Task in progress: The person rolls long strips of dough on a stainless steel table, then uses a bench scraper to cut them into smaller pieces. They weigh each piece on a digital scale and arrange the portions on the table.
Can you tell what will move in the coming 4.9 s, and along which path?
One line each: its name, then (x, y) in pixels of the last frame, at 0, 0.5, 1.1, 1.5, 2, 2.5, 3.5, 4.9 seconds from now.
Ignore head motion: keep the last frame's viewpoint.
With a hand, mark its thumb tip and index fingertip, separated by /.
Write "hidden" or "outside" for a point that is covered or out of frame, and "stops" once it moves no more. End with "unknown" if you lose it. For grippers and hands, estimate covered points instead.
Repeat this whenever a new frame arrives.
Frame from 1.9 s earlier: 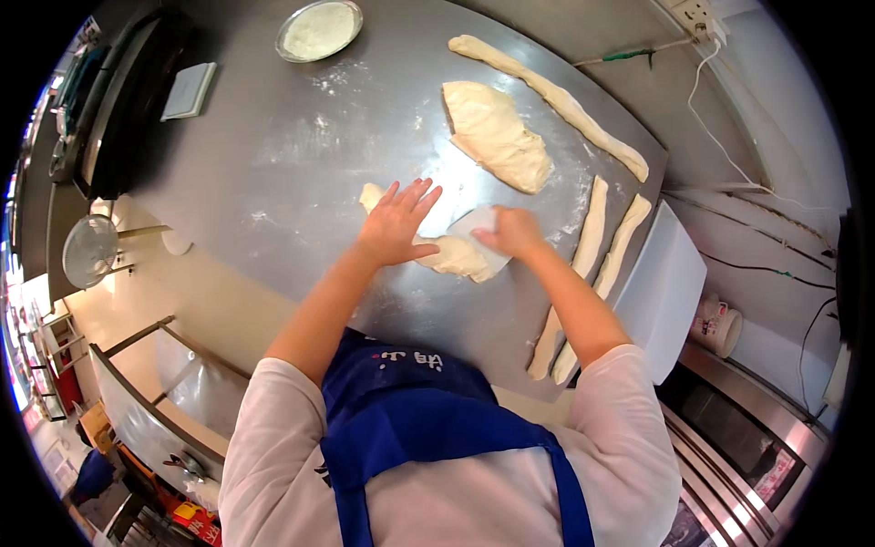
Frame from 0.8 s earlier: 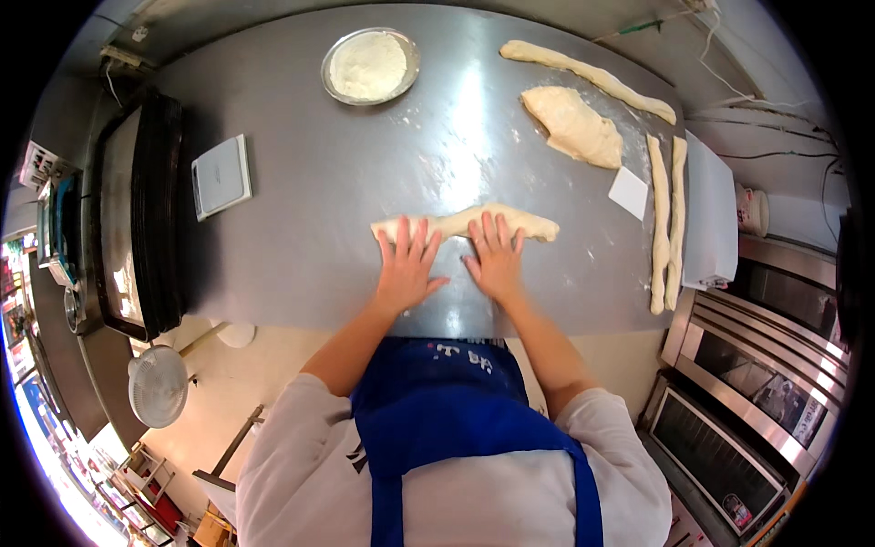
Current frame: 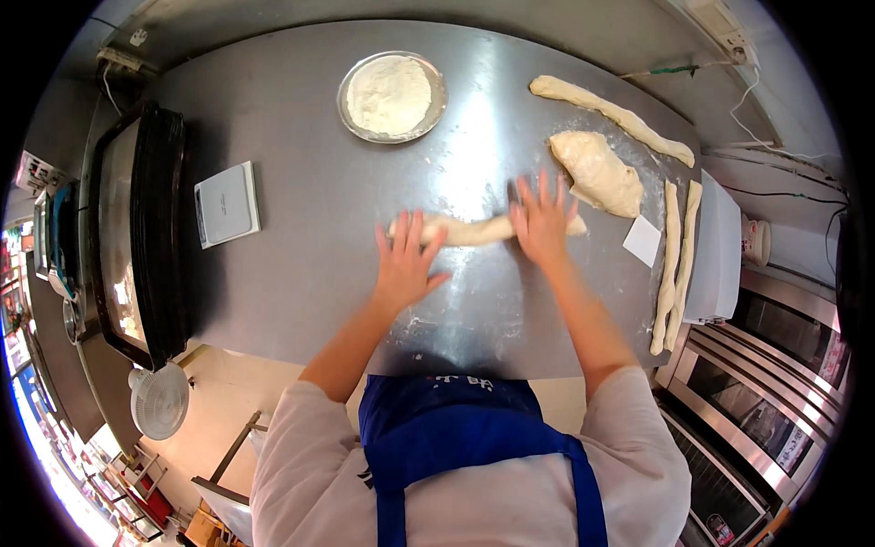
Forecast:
long dough strip: (481, 231) (461, 241) (460, 235) (475, 226) (495, 231) (493, 272) (462, 270) (562, 278)
left hand: (445, 273)/(441, 229) (418, 278)/(405, 252) (388, 261)/(384, 248) (488, 214)/(478, 181) (466, 241)/(460, 204) (429, 320)/(422, 284) (342, 293)/(336, 270) (487, 244)/(481, 230)
right hand: (513, 213)/(520, 182) (388, 125)/(385, 121) (540, 182)/(537, 173) (480, 176)/(477, 161) (525, 220)/(541, 191) (544, 268)/(556, 238) (465, 278)/(465, 249) (604, 316)/(611, 315)

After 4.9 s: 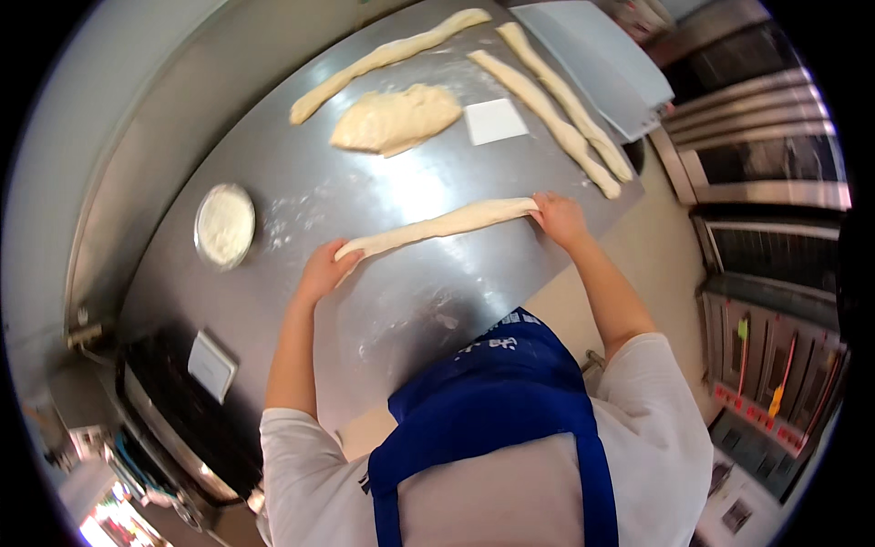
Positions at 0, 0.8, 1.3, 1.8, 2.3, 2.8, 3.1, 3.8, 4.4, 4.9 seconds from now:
white plastic bench scraper: (495, 122) (474, 124) (575, 140) (485, 97) (344, 114) (343, 126) (337, 127) (375, 136) (373, 159) (406, 123)
long dough strip: (437, 226) (548, 158) (522, 135) (510, 130) stops
long dough strip: hidden hidden hidden hidden hidden hidden hidden (395, 144) (392, 168) (399, 167)
large dough lump: (396, 119) (396, 119) (396, 119) (396, 119) (396, 119) (394, 132) (389, 135) (371, 113) stops
left hand: (357, 256)/(351, 248) (459, 112)/(467, 105) (447, 88)/(451, 69) (543, 205)/(526, 168) (426, 182)/(393, 180) (397, 145)/(368, 157) (375, 150)/(341, 177) (378, 159)/(353, 148) (370, 220)/(356, 204) (423, 156)/(398, 139)
right hand: (529, 212)/(537, 204) (486, 138)/(484, 111) (577, 140)/(576, 135) (491, 94)/(482, 83) (339, 110)/(332, 106) (352, 125)/(348, 118) (342, 129)/(349, 117) (385, 130)/(388, 126) (374, 153)/(377, 142) (413, 117)/(417, 111)

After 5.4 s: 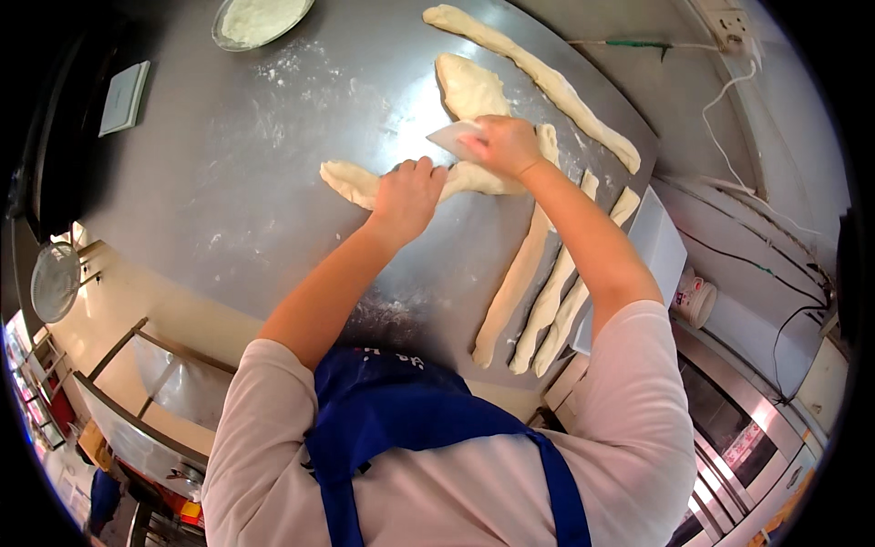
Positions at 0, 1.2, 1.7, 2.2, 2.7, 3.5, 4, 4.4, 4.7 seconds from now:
white plastic bench scraper: (458, 139) (539, 154) (517, 171) stops
long dough strip: (431, 183) (424, 194) (363, 193) (274, 147) (257, 161) (282, 147) (269, 155) (282, 153) (276, 195)
left hand: (423, 205)/(438, 168) (359, 214)/(363, 175) (277, 187)/(288, 158) (219, 185)/(208, 154) (215, 193)/(196, 160) (220, 185)/(202, 152) (216, 189)/(201, 155) (240, 117)/(244, 102) (244, 215)/(251, 182)
right hand: (461, 142)/(478, 138) (559, 152)/(541, 163) (469, 221)/(474, 194) (311, 84)/(317, 63) (283, 24)/(284, 21) (415, 140)/(420, 137) (271, 24)/(274, 22) (267, 108)/(278, 96) (280, 214)/(273, 181)

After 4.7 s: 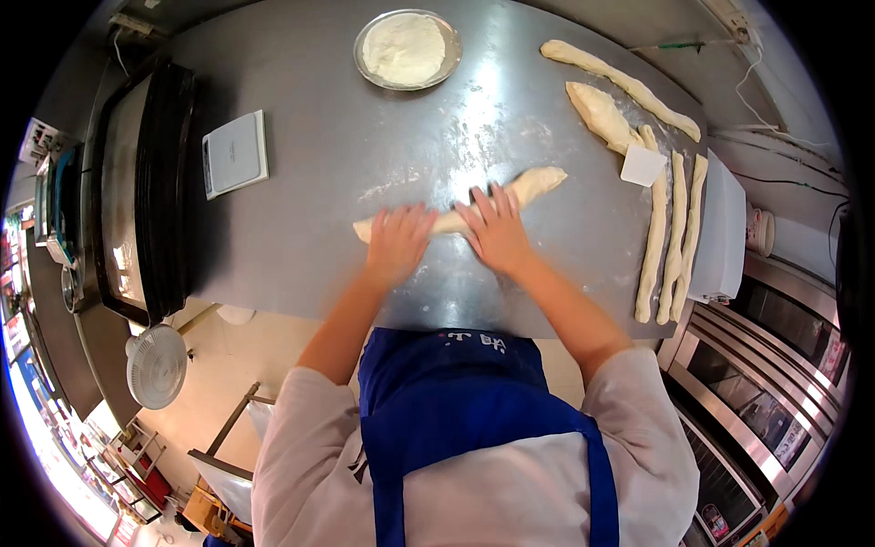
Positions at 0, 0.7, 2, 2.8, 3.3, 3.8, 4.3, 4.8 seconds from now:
long dough strip: (462, 219) (470, 213) (495, 209) (407, 205) (433, 202) (535, 233) (565, 226) (580, 225)
left hand: (429, 244)/(431, 212) (400, 244)/(391, 206) (421, 245)/(415, 211) (352, 270)/(326, 257) (376, 265)/(368, 226) (488, 215)/(504, 218) (521, 120)/(534, 134) (574, 207)/(577, 174)
right hand: (469, 236)/(460, 207) (521, 234)/(536, 197) (553, 231)/(567, 208) (413, 135)/(427, 100) (501, 214)/(508, 191) (580, 269)/(575, 268) (602, 307)/(605, 303) (630, 166)/(630, 145)

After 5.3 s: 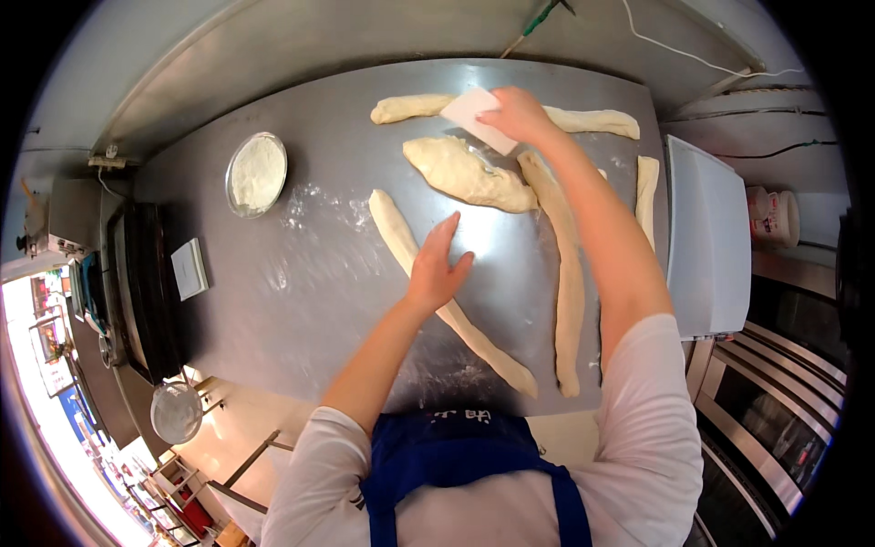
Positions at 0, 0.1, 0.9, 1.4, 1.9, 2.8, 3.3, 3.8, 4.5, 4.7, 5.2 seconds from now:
white plastic bench scraper: (479, 118) (462, 120) (466, 129) (478, 135) (487, 164) (526, 171) (505, 185) (431, 202) (459, 354) (435, 324) (408, 353)
large dough lump: (466, 174) (466, 174) (460, 190) (457, 190) (458, 193) (460, 190) (456, 201) (409, 224) (328, 315) (308, 313) (308, 313)
left hand: (469, 255)/(453, 214) (472, 247)/(448, 202) (423, 192)/(419, 194) (429, 197)/(413, 194) (431, 201)/(414, 196) (432, 197)/(423, 190) (451, 220)/(420, 203) (395, 200)/(402, 198) (306, 305)/(320, 289) (259, 276)/(245, 248) (320, 338)/(302, 312)
right hand: (479, 119)/(485, 108) (460, 121)/(467, 108) (457, 132)/(461, 119) (467, 139)/(472, 126) (480, 168)/(481, 154) (523, 170)/(533, 163) (502, 180)/(510, 173) (438, 205)/(447, 192) (474, 343)/(483, 327) (452, 311)/(466, 298) (277, 192)/(283, 190)

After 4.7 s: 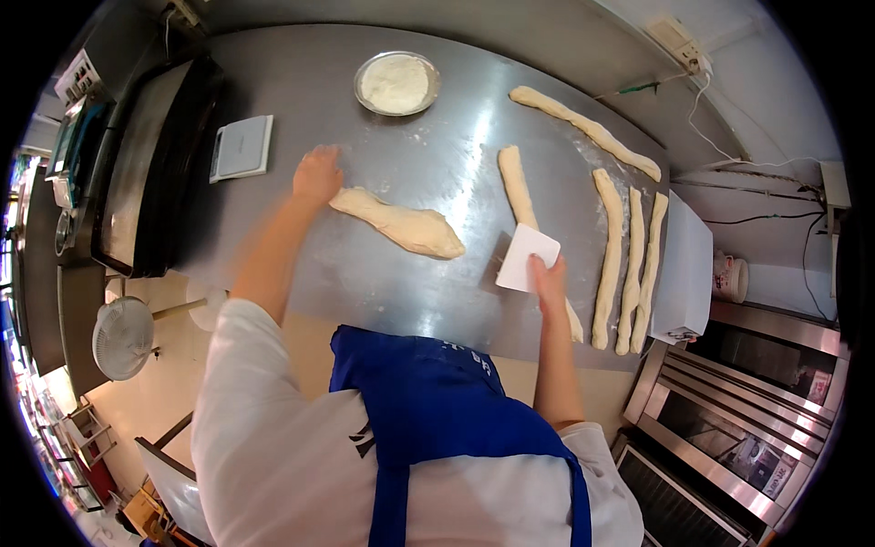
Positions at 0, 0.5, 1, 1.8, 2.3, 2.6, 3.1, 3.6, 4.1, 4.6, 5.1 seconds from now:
white plastic bench scraper: (528, 260) (503, 280) (503, 280) (503, 280) (503, 280) (503, 280) (508, 276) (397, 189) (367, 208) (439, 160) (396, 198)
left hand: (339, 178)/(337, 145) (383, 261)/(378, 228) (379, 256)/(367, 223) (374, 254)/(365, 218) (380, 253)/(372, 219) (405, 282)/(425, 258) (366, 209)/(352, 183) (388, 232)/(379, 192) (371, 240)/(366, 221) (351, 239)/(341, 206) (414, 251)/(411, 220)
right hand: (532, 257)/(539, 252) (412, 107)/(413, 109) (377, 152)/(375, 151) (567, 158)/(565, 153) (459, 205)/(454, 201) (491, 247)/(508, 227) (502, 287)/(530, 271) (413, 189)/(418, 178) (392, 215)/(392, 211) (447, 154)/(460, 147) (413, 210)/(418, 203)

